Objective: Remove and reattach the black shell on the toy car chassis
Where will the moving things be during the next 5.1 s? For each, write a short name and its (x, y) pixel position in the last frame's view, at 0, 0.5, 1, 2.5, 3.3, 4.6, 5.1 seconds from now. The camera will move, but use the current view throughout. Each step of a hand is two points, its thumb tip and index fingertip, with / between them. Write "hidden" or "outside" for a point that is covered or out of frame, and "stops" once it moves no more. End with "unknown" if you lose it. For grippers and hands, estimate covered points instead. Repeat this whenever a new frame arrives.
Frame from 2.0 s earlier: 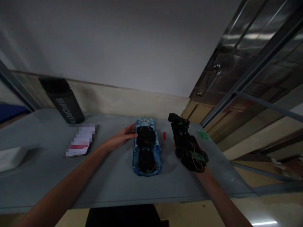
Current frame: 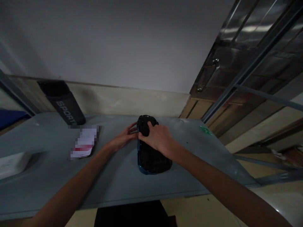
right hand: (139, 132)/(147, 127) (138, 131)/(147, 126) (137, 133)/(148, 126) (166, 142)/(164, 142) (159, 135)/(161, 138) (158, 131)/(159, 134) (158, 134)/(158, 134)

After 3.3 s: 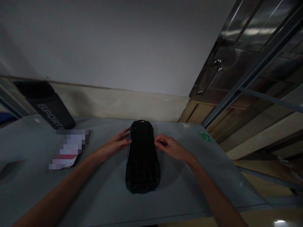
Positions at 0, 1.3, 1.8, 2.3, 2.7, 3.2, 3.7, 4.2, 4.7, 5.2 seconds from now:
right hand: (153, 144)/(156, 146) (151, 139)/(153, 141) (151, 141)/(153, 141) (151, 141)/(153, 141) (151, 142)/(153, 141) (169, 135)/(169, 138) (186, 150)/(187, 151) stops

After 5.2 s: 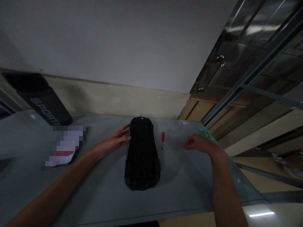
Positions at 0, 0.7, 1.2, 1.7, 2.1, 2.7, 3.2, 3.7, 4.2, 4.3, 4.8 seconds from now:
small red screwdriver: (163, 139) (163, 139) (163, 139) (163, 139) (163, 139) (162, 140) (165, 140) (162, 137) (160, 132) (160, 130) (160, 129)
tiny dark screw: (186, 148) (172, 143) (129, 147) (124, 144) (125, 144) hidden hidden hidden hidden hidden hidden
right hand: (187, 147)/(186, 149) (171, 142)/(173, 145) (132, 145)/(134, 145) (129, 142)/(130, 143) (129, 141)/(130, 141) (160, 132)/(159, 132) (161, 135)/(159, 132) (157, 131)/(157, 131) (158, 125)/(158, 123) stops

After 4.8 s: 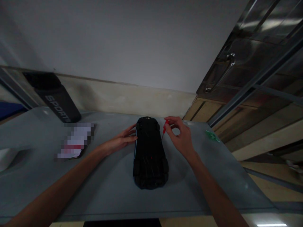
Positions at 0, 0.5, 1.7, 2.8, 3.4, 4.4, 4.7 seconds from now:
right hand: (165, 125)/(164, 121) (166, 126)/(163, 122) (164, 128)/(163, 125) (162, 129)/(159, 128) (163, 128)/(160, 126) (165, 129)/(160, 128) (165, 131)/(159, 128)

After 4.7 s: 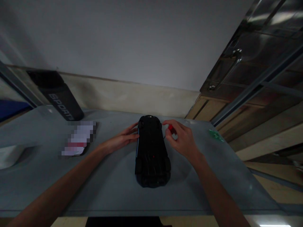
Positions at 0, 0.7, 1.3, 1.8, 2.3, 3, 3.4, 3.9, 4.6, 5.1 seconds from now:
small red screwdriver: (169, 129) (170, 131) (159, 128) (148, 128) (139, 128) stops
right hand: (167, 129)/(161, 127) (163, 127)/(161, 126) (159, 122)/(157, 122) (142, 127)/(138, 127) (137, 130)/(131, 129) (138, 129)/(137, 129) (137, 129)/(134, 127) (138, 129)/(134, 128) stops

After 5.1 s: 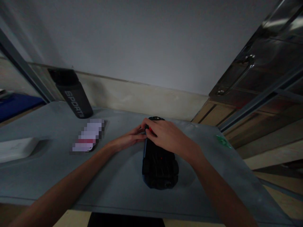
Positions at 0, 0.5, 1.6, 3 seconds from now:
left hand: (147, 137)/(151, 127) (147, 137)/(151, 127) (138, 127)/(140, 125) (141, 134)/(144, 132)
right hand: (147, 131)/(143, 129) (146, 128)/(143, 126) (170, 134)/(169, 132) (171, 132)/(169, 131)

